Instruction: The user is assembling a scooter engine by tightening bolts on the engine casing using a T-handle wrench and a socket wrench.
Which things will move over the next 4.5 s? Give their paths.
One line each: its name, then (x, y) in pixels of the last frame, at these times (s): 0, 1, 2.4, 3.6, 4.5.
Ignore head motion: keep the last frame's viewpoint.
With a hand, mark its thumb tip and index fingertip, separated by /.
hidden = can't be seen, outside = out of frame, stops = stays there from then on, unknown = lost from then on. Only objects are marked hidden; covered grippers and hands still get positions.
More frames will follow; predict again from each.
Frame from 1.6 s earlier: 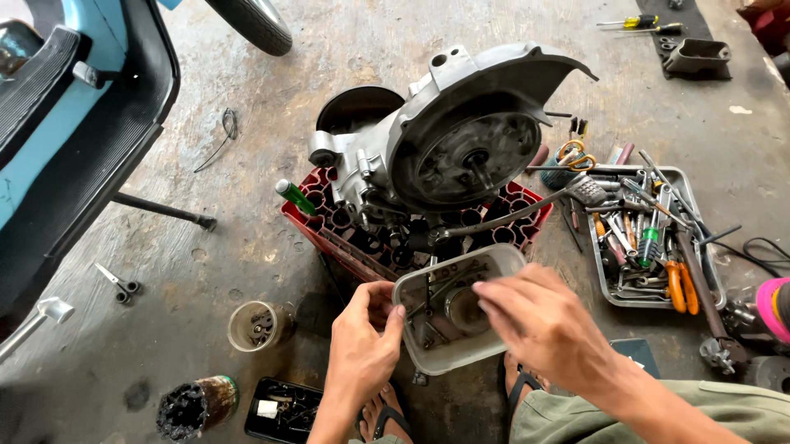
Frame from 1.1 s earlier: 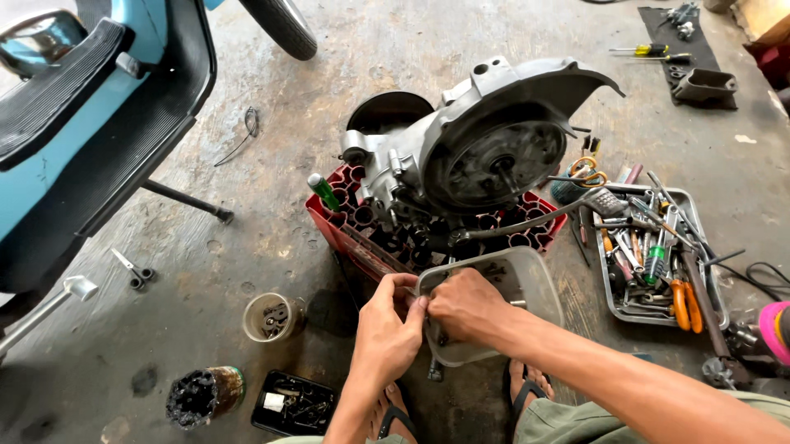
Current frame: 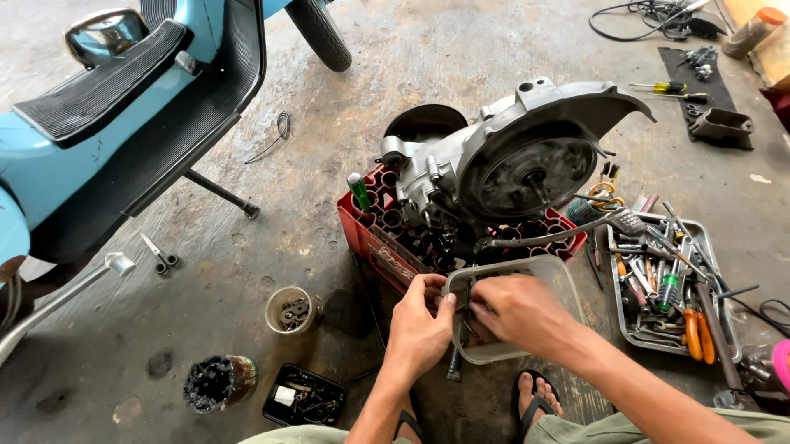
left hand: (450, 297)/(448, 285) (359, 212)/(372, 206) (363, 187)/(383, 175) stops
right hand: (474, 306)/(482, 304) (456, 244)/(452, 237) (392, 212)/(398, 206) (379, 210)/(396, 210) (381, 210)/(395, 206)

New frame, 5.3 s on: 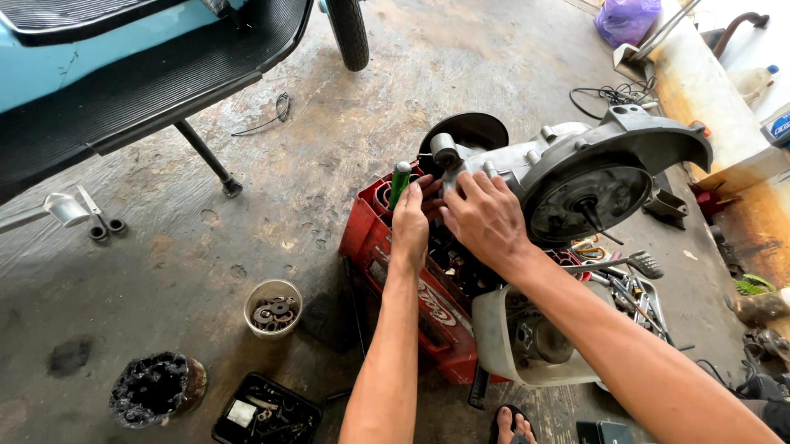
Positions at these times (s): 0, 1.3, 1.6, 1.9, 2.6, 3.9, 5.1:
translucent plastic parts tub: (542, 333) (542, 333) (565, 325) (669, 362) (586, 370) (607, 393) (607, 393)
black T-handle wrench: hidden hidden hidden (554, 324) (572, 328) (655, 339) (541, 382)
left hand: (414, 182)/(432, 174) (427, 185)/(438, 174) (435, 187)/(443, 175) (444, 192)/(443, 185) (543, 344)/(537, 319) (668, 353)/(664, 336) outside
right hand: (442, 207)/(452, 198) (570, 414)/(539, 274) (591, 393)/(557, 271) (698, 433)/(675, 298) (609, 412)/(581, 336) (599, 366)/(604, 355) (537, 357)/(522, 330)

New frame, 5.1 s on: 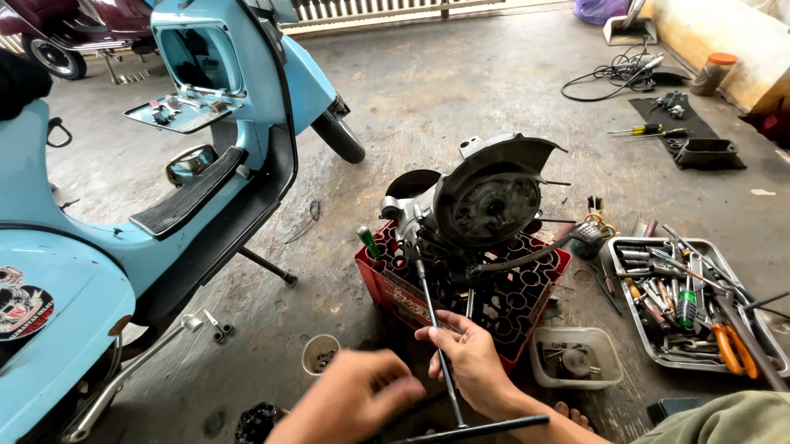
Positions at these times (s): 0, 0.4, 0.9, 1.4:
black T-handle wrench: (438, 347) (443, 348) (437, 337) (440, 318)
left hand: (424, 395)/(416, 391) (360, 289)/(372, 299) (410, 272)/(416, 279) (409, 257)/(401, 247)
right hand: (431, 330)/(433, 317) (432, 332)/(433, 321) (458, 342)/(441, 340) (466, 400)/(465, 349)

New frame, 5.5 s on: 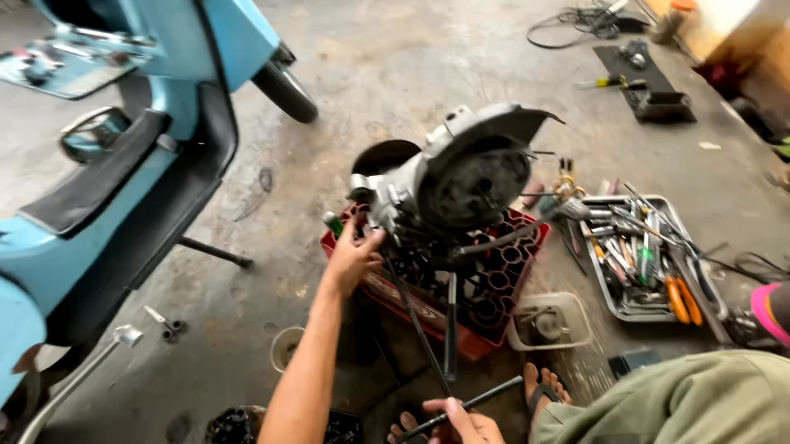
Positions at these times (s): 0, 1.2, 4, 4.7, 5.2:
black T-handle wrench: (417, 327) (418, 322) (415, 320) (404, 317) (399, 318)
right hand: (450, 398)/(428, 405) (453, 417)/(478, 390) unknown

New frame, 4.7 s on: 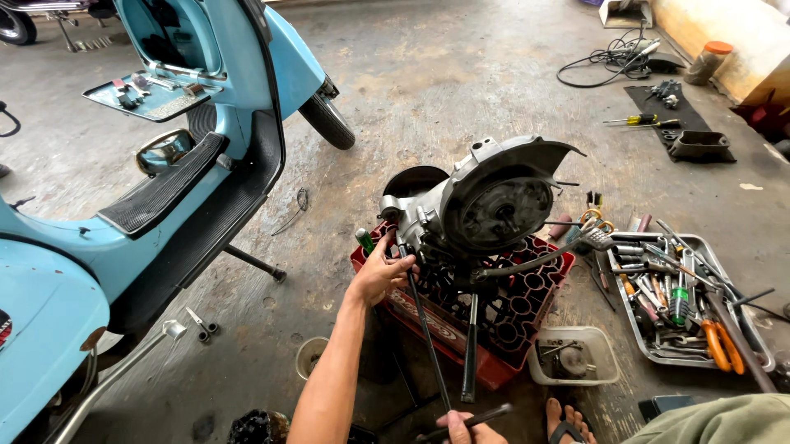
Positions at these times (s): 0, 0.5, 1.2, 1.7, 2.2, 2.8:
left hand: (413, 259)/(394, 232) (414, 259)/(392, 233) (417, 251)/(402, 249) (415, 258)/(391, 231) (416, 255)/(394, 229) (412, 254)/(397, 227)
right hand: (456, 406)/(445, 420) (426, 323)/(438, 329) (409, 300)/(411, 316) (409, 299)/(411, 317) (408, 295)/(411, 308) (411, 291)/(415, 297)

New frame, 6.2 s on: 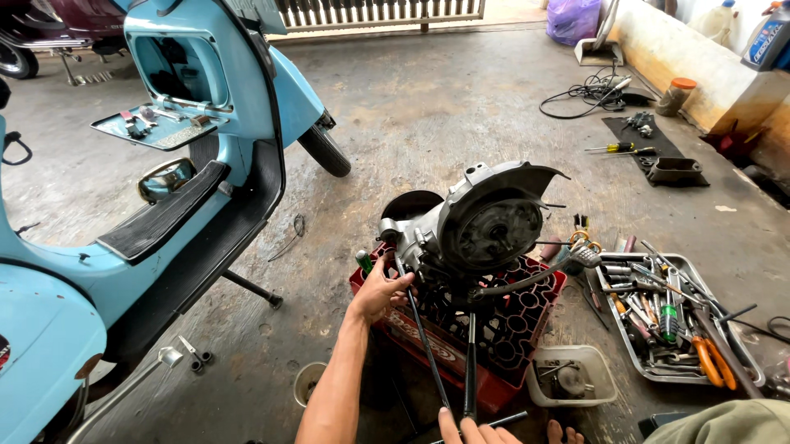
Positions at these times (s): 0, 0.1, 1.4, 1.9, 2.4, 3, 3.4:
black T-handle wrench: (426, 347) (426, 346) (422, 346) (420, 345) (417, 337) (416, 313) (423, 306)
left hand: (413, 277)/(393, 252) (413, 277)/(393, 252) (413, 270)/(397, 249) (413, 271)/(391, 251) (412, 266)/(388, 247) (410, 250)/(386, 234) (413, 242)/(400, 227)
right hand: (445, 427)/(446, 411) (443, 426)/(445, 411) (440, 420)/(436, 379) (438, 420)/(436, 381) (434, 411)/(434, 374) (432, 382)/(434, 351) (441, 367)/(438, 340)

